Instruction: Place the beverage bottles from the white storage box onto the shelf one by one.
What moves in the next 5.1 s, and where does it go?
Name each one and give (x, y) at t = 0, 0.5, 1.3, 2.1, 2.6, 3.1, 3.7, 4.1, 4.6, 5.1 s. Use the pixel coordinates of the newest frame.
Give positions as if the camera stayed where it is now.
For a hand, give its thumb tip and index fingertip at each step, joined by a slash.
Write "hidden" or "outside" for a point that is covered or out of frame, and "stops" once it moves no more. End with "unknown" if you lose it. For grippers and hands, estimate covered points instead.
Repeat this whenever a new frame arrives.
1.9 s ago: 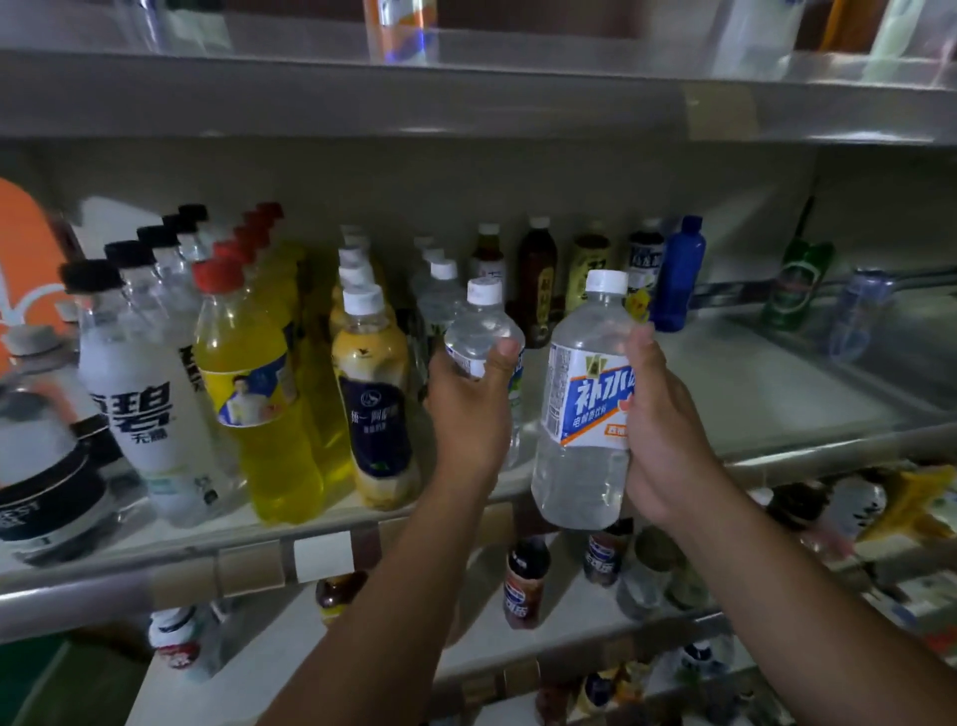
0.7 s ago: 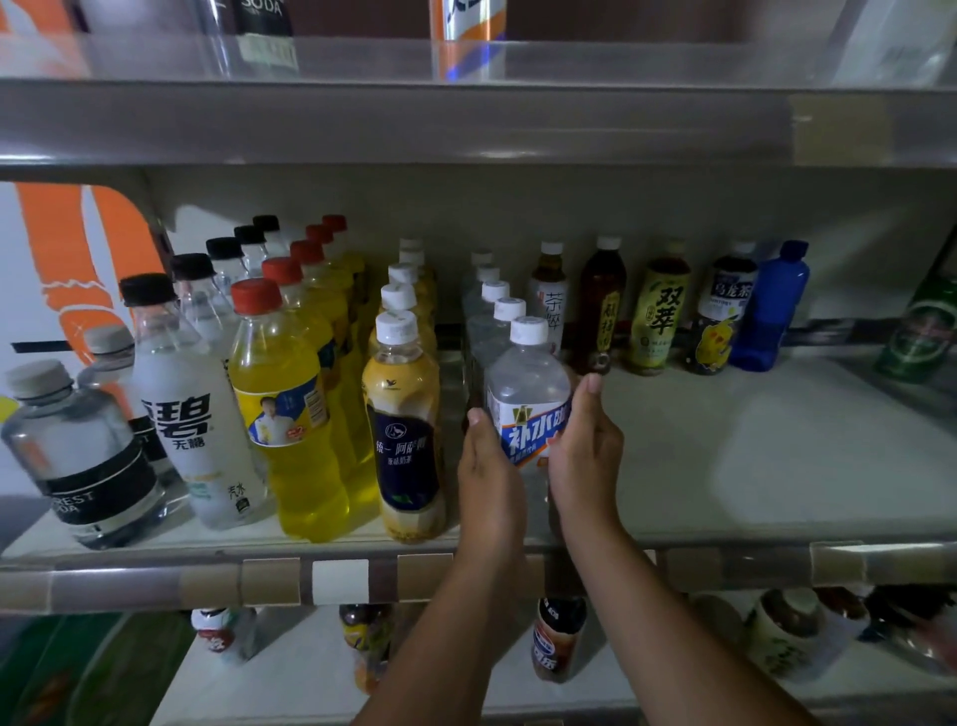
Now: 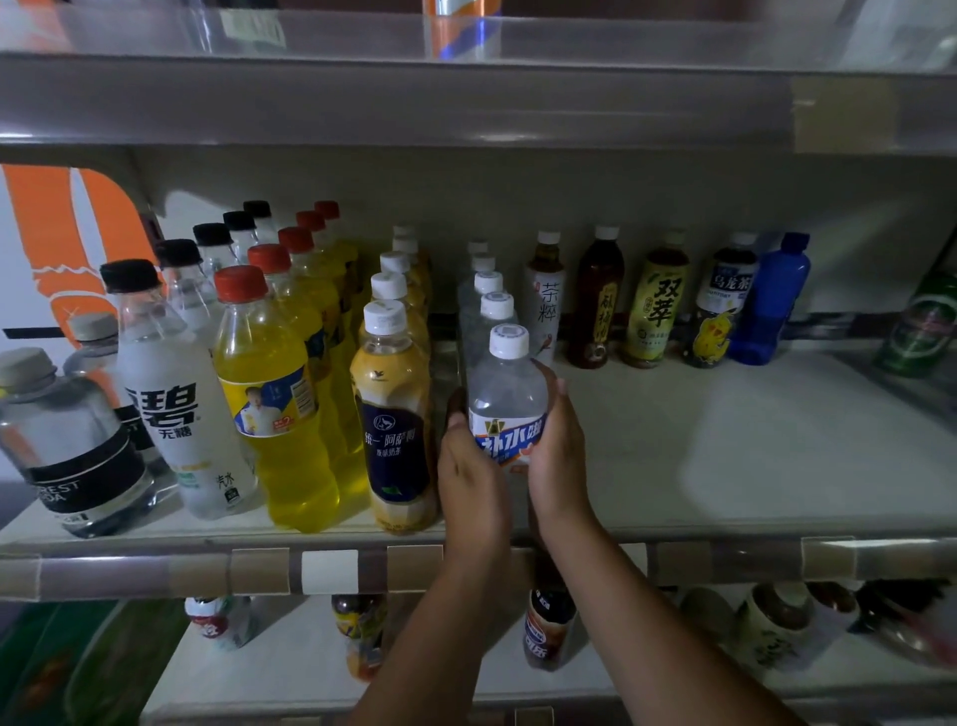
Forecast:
clear electrolyte water bottle with blue and orange label: (508, 419) (497, 455) stops
left hand: (453, 425)/(496, 410) (514, 496)/(464, 432) outside outside outside outside outside outside outside outside
right hand: (551, 382)/(512, 370) (569, 441)/(547, 443) outside outside outside outside outside outside outside outside

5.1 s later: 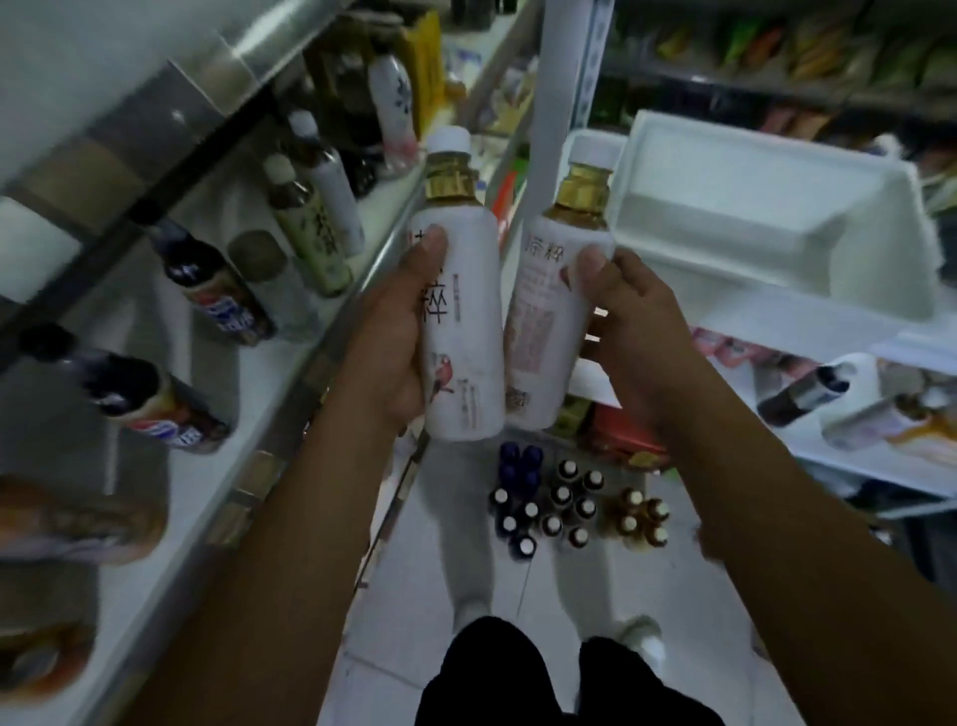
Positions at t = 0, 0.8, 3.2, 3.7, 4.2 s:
white-label tea bottle with red bird: (458, 307) outside hidden hidden hidden
white-label tea bottle with red bird: (556, 296) (492, 27) outside outside outside
left hand: (451, 238)/(484, 265) outside unknown
right hand: (581, 255)/(557, 254) outside outside outside outside

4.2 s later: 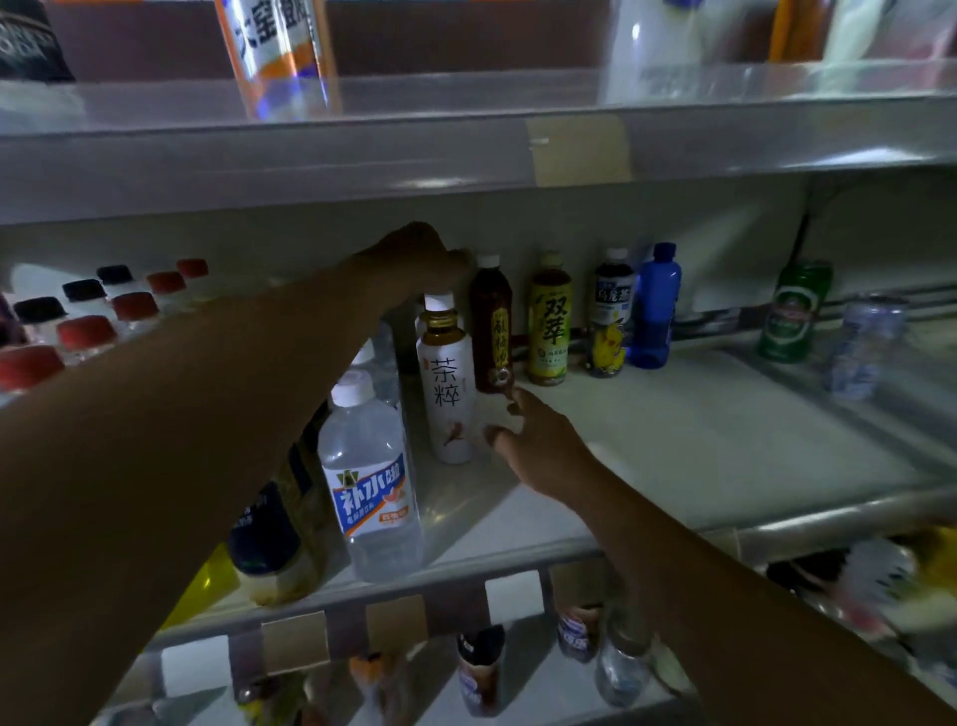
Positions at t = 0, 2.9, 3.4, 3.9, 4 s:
right hand: (482, 424)/(506, 381) outside outside outside outside

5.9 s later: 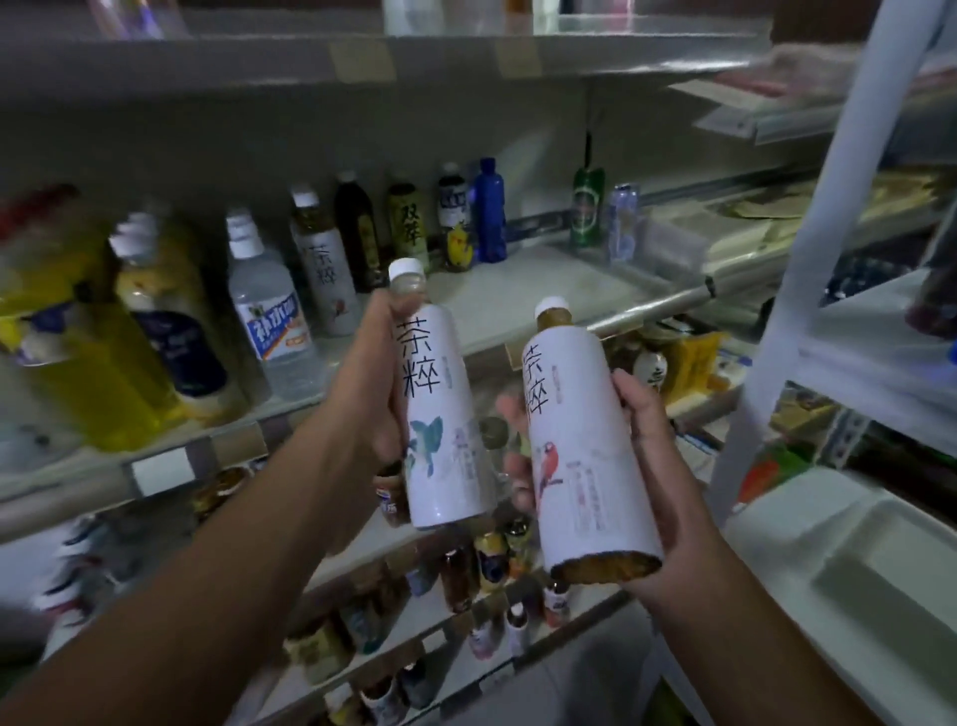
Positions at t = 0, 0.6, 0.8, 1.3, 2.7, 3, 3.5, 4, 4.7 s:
white-label tea bottle with green bird: (435, 401) (330, 232) (326, 240) (314, 269) (300, 235) (296, 232) (296, 238) hidden hidden
white-label tea bottle with red bird: (468, 409) (360, 269) (314, 236) (299, 225) (297, 255) (299, 253) (294, 254) (294, 254) hidden
left hand: (426, 303)/(446, 345) (350, 158)/(344, 176) (342, 183)/(335, 195) (321, 238)/(317, 224) (301, 234)/(304, 220) (303, 232)/(304, 216) (302, 179)/(305, 181) (472, 241)/(472, 222) (624, 577)/(656, 539)

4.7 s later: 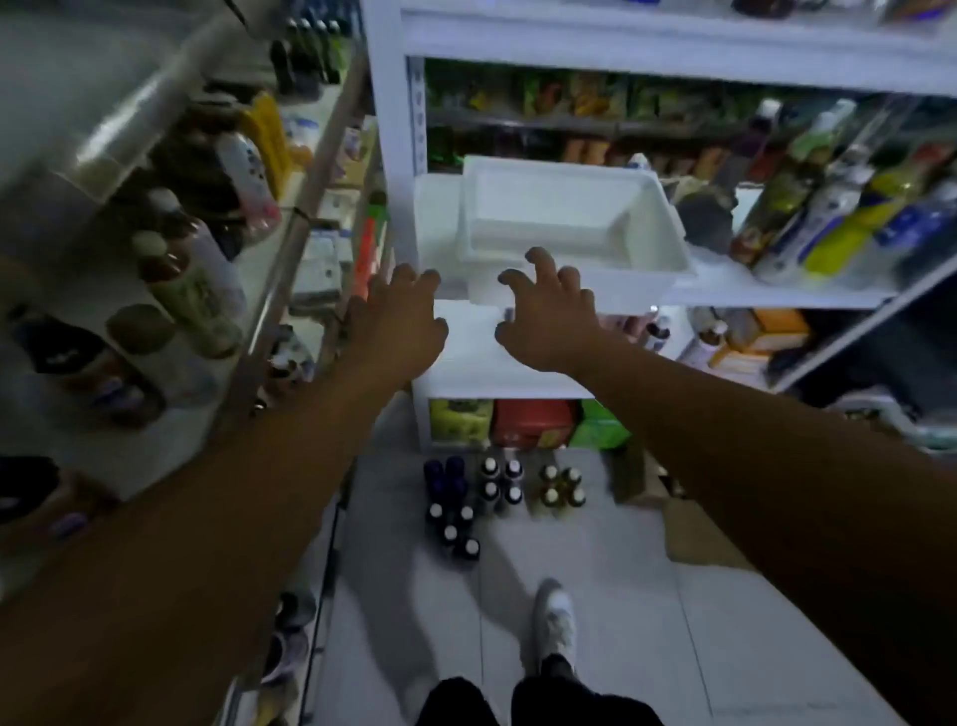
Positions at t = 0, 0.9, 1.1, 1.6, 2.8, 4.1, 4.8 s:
dark sour plum drink bottle: (450, 539) (450, 539) (450, 539) (456, 545) (467, 499) (333, 116) (151, 38)
dark sour plum drink bottle: (468, 551) (468, 551) (468, 551) (474, 557) (508, 493) (447, 127) (302, 56)
left hand: (437, 318)/(431, 276) (470, 505)/(461, 490) (452, 544)/(444, 527) (452, 571)/(442, 541) (487, 498)/(460, 481) outside/(354, 7) outside
right hand: (502, 327)/(504, 272) (533, 504)/(538, 480) (505, 544)/(510, 521) (471, 579)/(480, 550) (502, 522)/(497, 499) (421, 23)/(388, 79) outside/(221, 16)

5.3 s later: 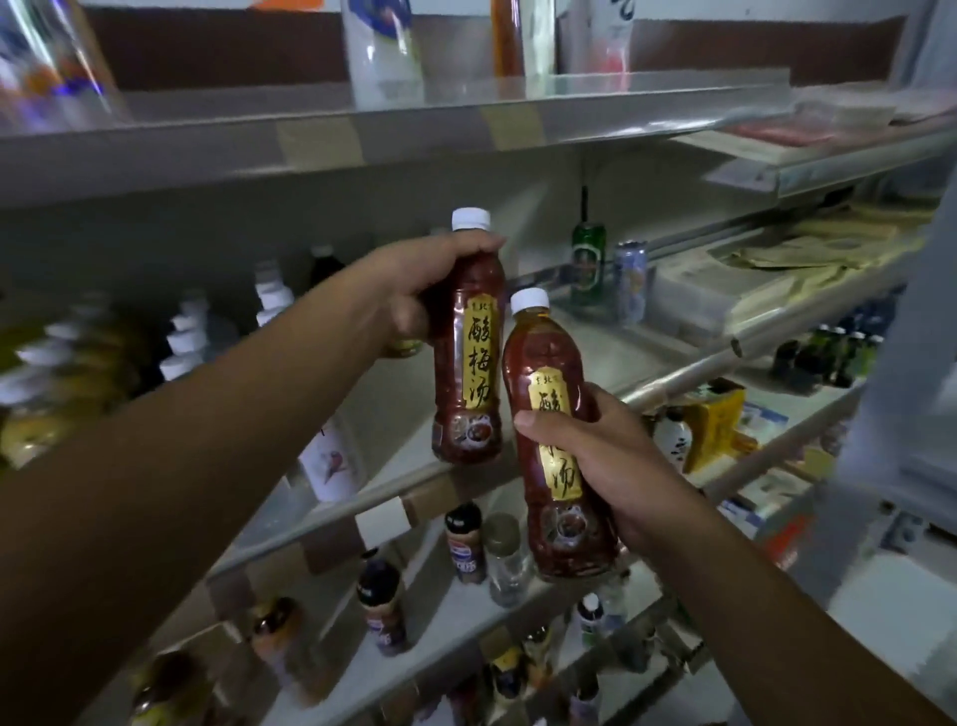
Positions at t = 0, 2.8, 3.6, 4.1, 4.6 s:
dark sour plum drink bottle: (556, 442) (359, 337) (348, 337) (348, 337) hidden
right hand: (515, 424)/(526, 397) (350, 392)/(364, 357) (458, 364)/(473, 324) (625, 482)/(676, 436) outside

